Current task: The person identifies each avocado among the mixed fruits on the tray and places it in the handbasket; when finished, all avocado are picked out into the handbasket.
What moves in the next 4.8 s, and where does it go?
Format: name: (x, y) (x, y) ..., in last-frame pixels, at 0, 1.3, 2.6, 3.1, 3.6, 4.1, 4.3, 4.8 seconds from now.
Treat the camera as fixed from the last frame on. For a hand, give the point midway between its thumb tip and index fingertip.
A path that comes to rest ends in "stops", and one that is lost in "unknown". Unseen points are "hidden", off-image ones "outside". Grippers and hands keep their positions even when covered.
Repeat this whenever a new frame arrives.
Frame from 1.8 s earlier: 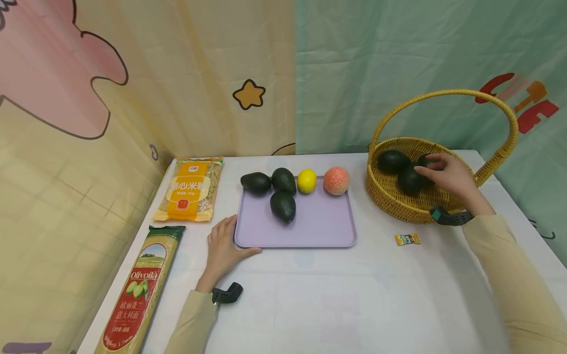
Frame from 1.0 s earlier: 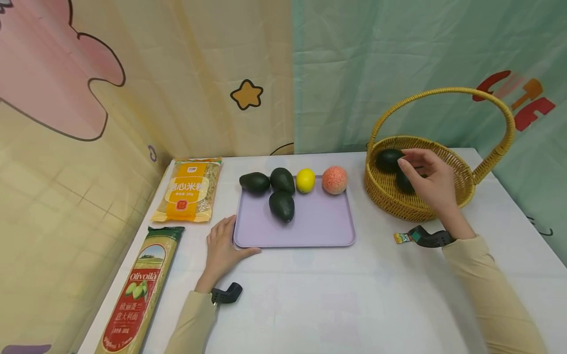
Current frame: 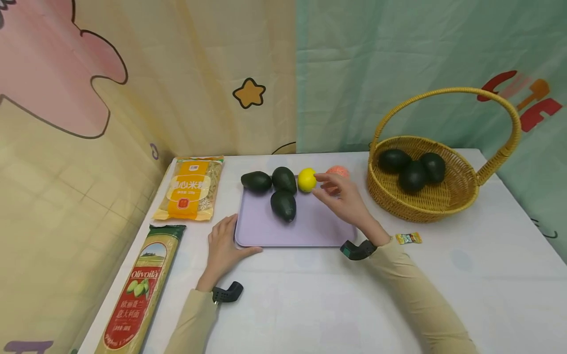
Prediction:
dark green avocado: (283, 206) (283, 205) (287, 211) (291, 214) (299, 209) (315, 196) (327, 188) (358, 173)
right hand: (313, 185) (278, 199) (285, 210) (289, 211) (297, 206) (314, 191) (326, 182) (359, 167)

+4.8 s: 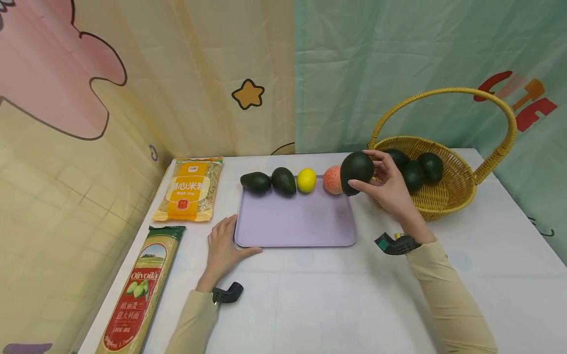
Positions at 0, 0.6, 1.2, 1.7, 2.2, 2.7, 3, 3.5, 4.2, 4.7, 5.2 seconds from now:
dark green avocado: (357, 173) (387, 160) (395, 157) (389, 164) (386, 166) (385, 167) (385, 167) (384, 168) (383, 172) stops
right hand: (358, 167) (388, 153) (396, 149) (389, 156) (386, 160) (385, 161) (385, 162) (383, 164) (382, 166) (385, 166) (391, 162)

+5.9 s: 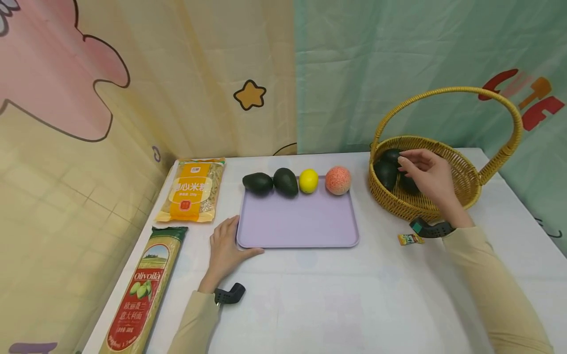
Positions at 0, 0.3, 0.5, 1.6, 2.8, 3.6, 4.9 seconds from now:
dark green avocado: (285, 182) (285, 182) (285, 182) (285, 182) (285, 183) (285, 182) (285, 169)
right hand: (401, 157) (387, 159) (372, 162) (304, 167) (277, 173) (274, 177) (279, 159)

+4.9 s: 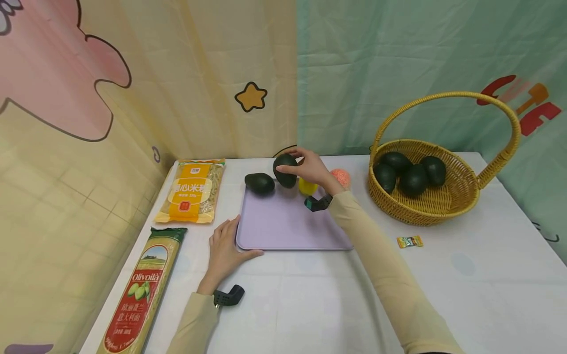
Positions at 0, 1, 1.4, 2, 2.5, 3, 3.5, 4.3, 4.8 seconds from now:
dark green avocado: (285, 170) (302, 158) (322, 151) (382, 148) (429, 154) (453, 157) (444, 168) (439, 184) (442, 191)
right hand: (279, 161) (303, 149) (325, 144) (389, 139) (439, 148) (460, 148) (443, 161) (435, 176) (438, 181)

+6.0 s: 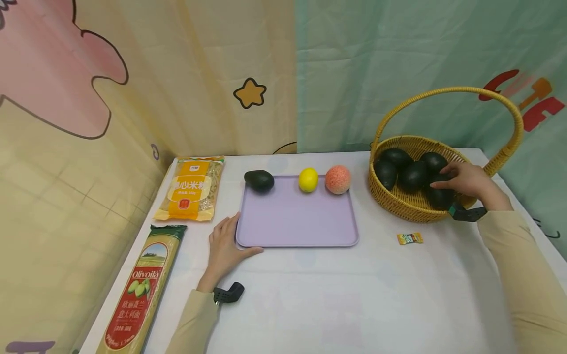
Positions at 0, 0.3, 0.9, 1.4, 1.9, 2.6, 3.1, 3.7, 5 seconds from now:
dark green avocado: (259, 180) (259, 180) (259, 180) (259, 180) (259, 180) (259, 180) (259, 180) (258, 179) (267, 193)
right hand: (439, 178) (438, 176) (426, 164) (388, 167) (330, 175) (271, 178) (256, 174) (250, 176) (257, 193)

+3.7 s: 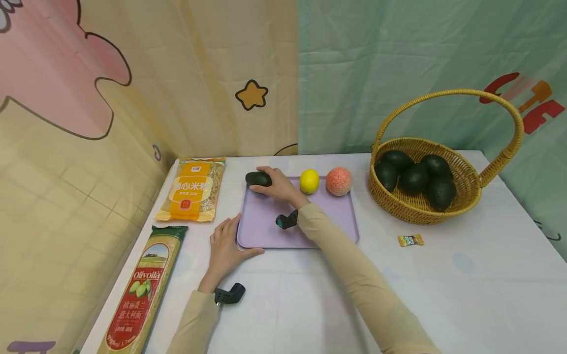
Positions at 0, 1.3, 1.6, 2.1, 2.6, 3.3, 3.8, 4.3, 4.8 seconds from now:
dark green avocado: (260, 180) (268, 194) (270, 193) (299, 176) (363, 158) (417, 169) (413, 180) (408, 189) (408, 190)
right hand: (252, 177) (258, 194) (261, 192) (294, 175) (366, 153) (416, 154) (412, 170) (404, 181) (405, 183)

